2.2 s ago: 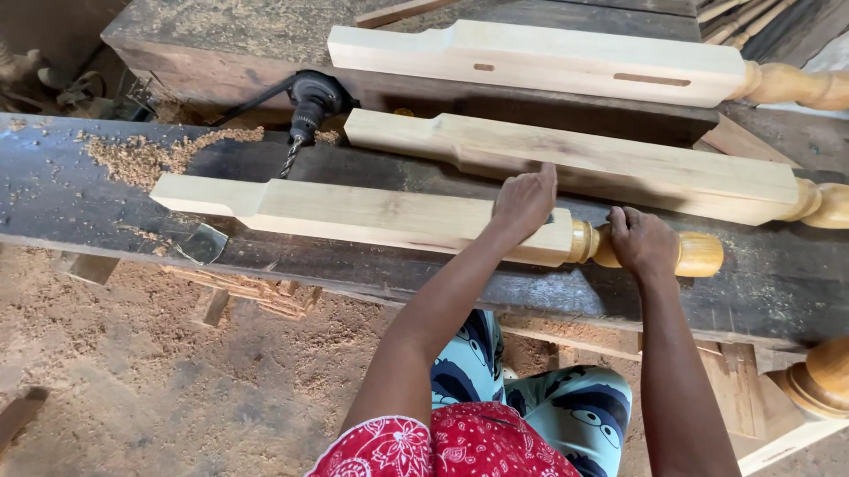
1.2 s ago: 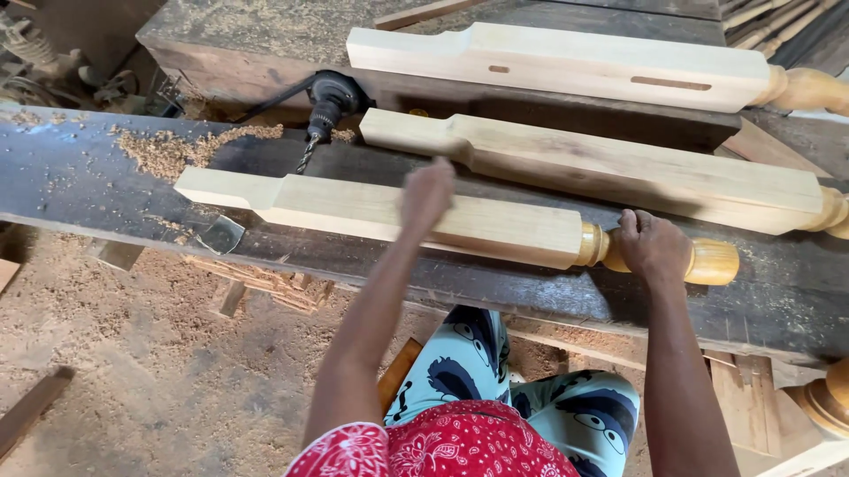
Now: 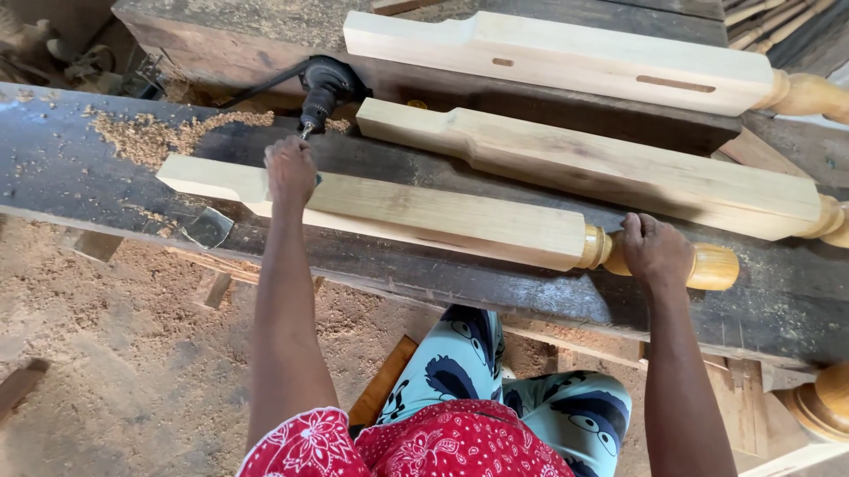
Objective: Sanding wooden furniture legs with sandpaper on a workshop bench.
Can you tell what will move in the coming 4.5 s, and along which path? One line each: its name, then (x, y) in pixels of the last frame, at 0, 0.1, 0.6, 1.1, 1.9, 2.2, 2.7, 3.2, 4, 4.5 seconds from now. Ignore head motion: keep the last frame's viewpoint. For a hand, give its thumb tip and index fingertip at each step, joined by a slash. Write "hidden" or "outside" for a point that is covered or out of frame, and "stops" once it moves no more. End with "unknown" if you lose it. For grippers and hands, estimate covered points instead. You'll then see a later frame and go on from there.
pale wooden leg with turned varnished foot: (438, 220) (439, 221) (441, 221) (445, 220) (456, 224) (452, 220) (446, 220) (444, 214) (441, 211) (454, 211)
dark-streaked wooden leg with turned varnished foot: (639, 172) (639, 172) (639, 172) (639, 172) (639, 172) (639, 172) (639, 172) (639, 172) (629, 174) (607, 174)
dark blue-grey sanding block: (305, 182) (310, 182) hidden hidden hidden hidden hidden hidden (371, 190) (371, 190)
left hand: (306, 149)/(304, 149) (314, 154)/(311, 152) (565, 204)/(548, 206) (533, 201)/(516, 198) (383, 165)/(369, 185) (384, 166)/(370, 189) (383, 168)/(371, 188) (385, 165)/(373, 183) (372, 157)/(364, 173) (370, 157)/(362, 178)
right hand: (631, 215)/(634, 226) (629, 216)/(635, 225) (630, 214)/(634, 224) (638, 216)/(640, 232) (590, 168)/(626, 143) (508, 160)/(530, 125) (573, 170)/(618, 129) (610, 169)/(643, 138) (480, 183)/(507, 130) (415, 153)/(428, 131)

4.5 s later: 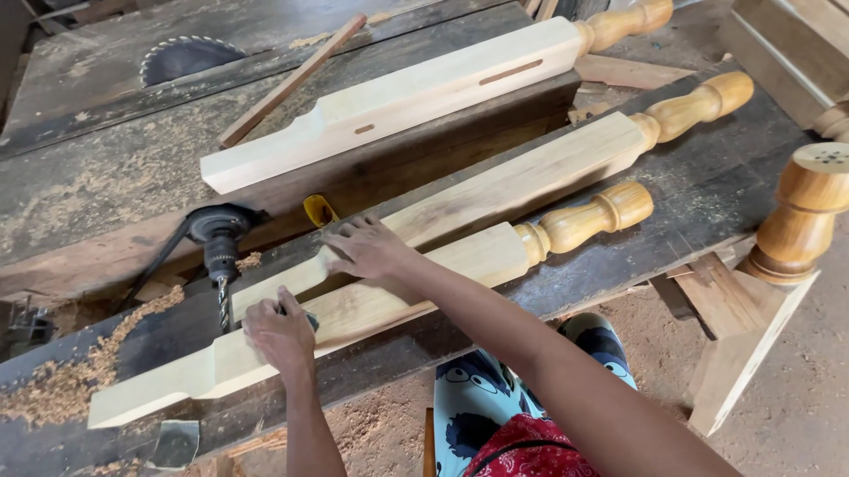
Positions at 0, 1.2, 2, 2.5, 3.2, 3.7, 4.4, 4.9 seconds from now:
dark blue-grey sanding block: (302, 321) (300, 324) (301, 324) (300, 325) (300, 325) (314, 282) (271, 331) (273, 337)
left hand: (283, 291)/(287, 314) (283, 294)/(287, 316) (284, 293)/(290, 316) (281, 295)/(286, 313) (281, 295)/(287, 315) (299, 243)/(305, 263) (242, 294)/(249, 316) (239, 302)/(250, 326)
right hand: (323, 269)/(325, 236) (344, 258)/(361, 204) (373, 267)/(366, 231) (373, 292)/(356, 271) (353, 289)/(344, 251) (427, 252)/(413, 220) (352, 298)/(345, 254) (410, 259)/(416, 215)

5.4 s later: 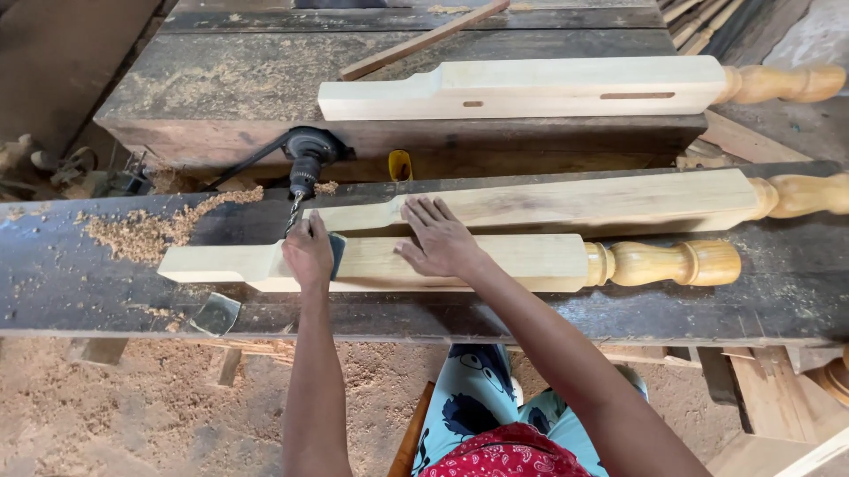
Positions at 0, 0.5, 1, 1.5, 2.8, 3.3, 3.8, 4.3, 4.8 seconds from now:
pale wooden leg with turned varnished foot: (444, 262) (444, 262) (444, 262) (450, 260) (460, 265) (460, 277) (464, 280) (467, 278) (441, 296)
dark blue-grey sanding block: (332, 254) (335, 251) (363, 267) (428, 294) hidden hidden (429, 243) hidden hidden
left hand: (313, 214)/(319, 239) (318, 210)/(321, 239) (352, 224)/(356, 251) (456, 277)/(430, 252) (448, 293)/(438, 236) (461, 304)/(438, 245) (463, 228)/(442, 231) (464, 306)/(480, 236) (450, 306)/(478, 274)
right hand: (397, 245)/(407, 204) (485, 281)/(475, 240) (618, 281)/(621, 242) (642, 280)/(655, 239) (590, 293)/(603, 227) (598, 315)/(603, 245) (593, 309)/(600, 238) (586, 226)/(587, 185) (666, 331)/(659, 327)

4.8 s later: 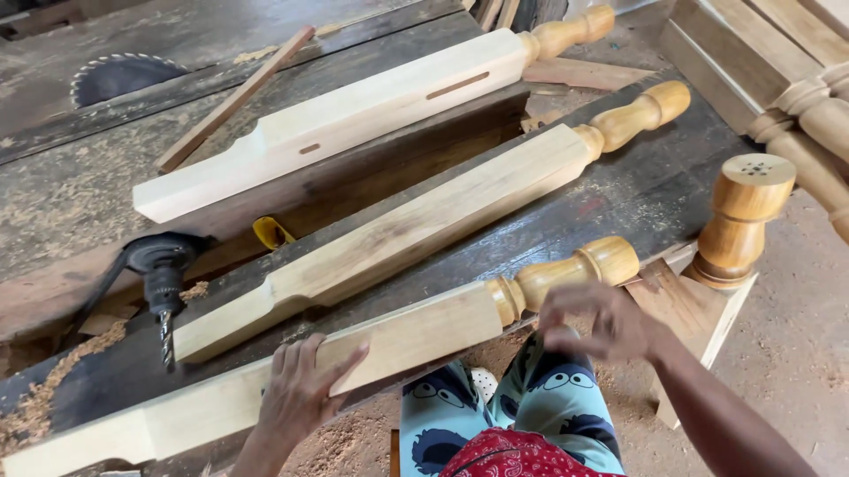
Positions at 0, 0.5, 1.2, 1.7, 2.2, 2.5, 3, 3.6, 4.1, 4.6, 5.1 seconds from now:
pale wooden leg with turned varnished foot: (352, 360) (357, 315) (321, 208) (386, 211) (414, 211) (419, 210) (413, 202) (408, 205) (412, 204) (417, 215) (417, 215)
dark-streaked wooden leg with turned varnished foot: (448, 215) (448, 215) (448, 246) (456, 283) (460, 278) (464, 280) (454, 279) stops
dark blue-grey sanding block: hidden hidden hidden hidden hidden hidden (382, 218) (374, 216) (373, 215) (375, 217) (346, 214)
left hand: (351, 385)/(360, 347) (351, 348)/(360, 309) (355, 241)/(358, 174) (408, 237)/(424, 178) (427, 236)/(442, 180) (432, 231)/(441, 180) (395, 177)/(377, 189) (381, 175)/(366, 187) (379, 171)/(365, 187) (387, 241)/(370, 201) (342, 231)/(346, 213)
right hand: (546, 339)/(542, 333) (472, 334)/(457, 308) (449, 277)/(423, 213) (465, 321)/(427, 253) (463, 320)/(420, 255) (463, 322)/(423, 255) (422, 331)/(391, 297) (367, 363)/(338, 329) (399, 344)/(366, 322) (402, 337)/(378, 315) (407, 338)/(378, 321)

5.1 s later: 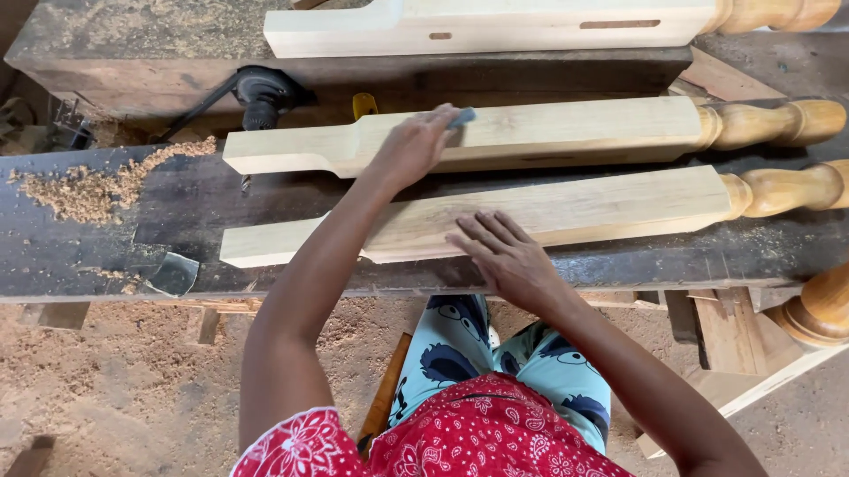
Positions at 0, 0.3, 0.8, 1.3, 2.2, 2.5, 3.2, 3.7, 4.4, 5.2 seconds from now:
dark-streaked wooden leg with turned varnished foot: (557, 215) (557, 215) (557, 215) (557, 215) (557, 215) (557, 215) (557, 215) (557, 215) (438, 229) (450, 219)
dark blue-grey sanding block: (458, 119) (272, 171) (250, 213) (152, 226) (466, 292) (518, 275) (525, 270) (521, 284) (513, 290) (513, 290)
worn grey folded sandpaper: (172, 274) (172, 274) (172, 274) (172, 274) (172, 274) (172, 274) (172, 274) (172, 274) (172, 274) (155, 294)
left hand: (449, 134)/(457, 119) (281, 186)/(276, 168) (246, 219)/(244, 216) (164, 231)/(156, 224) (449, 302)/(480, 290) (503, 295)/(533, 274) (516, 294)/(533, 268) (516, 304)/(532, 275) (499, 313)/(505, 289) (173, 297)/(172, 277)
right hand: (471, 257)/(451, 230) (447, 265)/(436, 230) (347, 273)/(321, 245) (372, 257)/(350, 227) (646, 236)/(642, 198) (657, 226)/(668, 184) (664, 230)/(673, 190) (645, 240)/(672, 184) (515, 247)/(538, 185) (579, 195)/(595, 188)

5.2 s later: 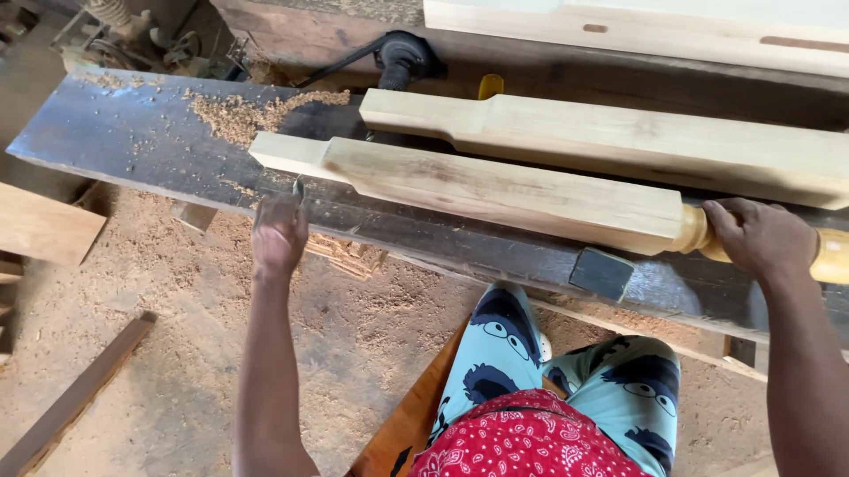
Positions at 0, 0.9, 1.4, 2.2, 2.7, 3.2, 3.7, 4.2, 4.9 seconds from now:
worn grey folded sandpaper: (289, 199) (385, 163) (641, 204) (520, 194) (387, 166) (634, 203) (368, 148) (545, 190) (500, 167)
left hand: (302, 204)/(307, 187) (413, 176)/(401, 160) (665, 229)/(664, 205) (527, 204)/(522, 187) (402, 168)/(396, 152) (646, 216)/(646, 195) (391, 140)/(385, 136) (558, 206)/(568, 196) (500, 187)/(510, 161)
right hand: (708, 208)/(728, 207) (707, 201)/(725, 203) (712, 199)/(731, 204) (720, 206)/(739, 209) (729, 207)/(743, 213) (729, 206)/(749, 210) (730, 204)/(746, 209) stops

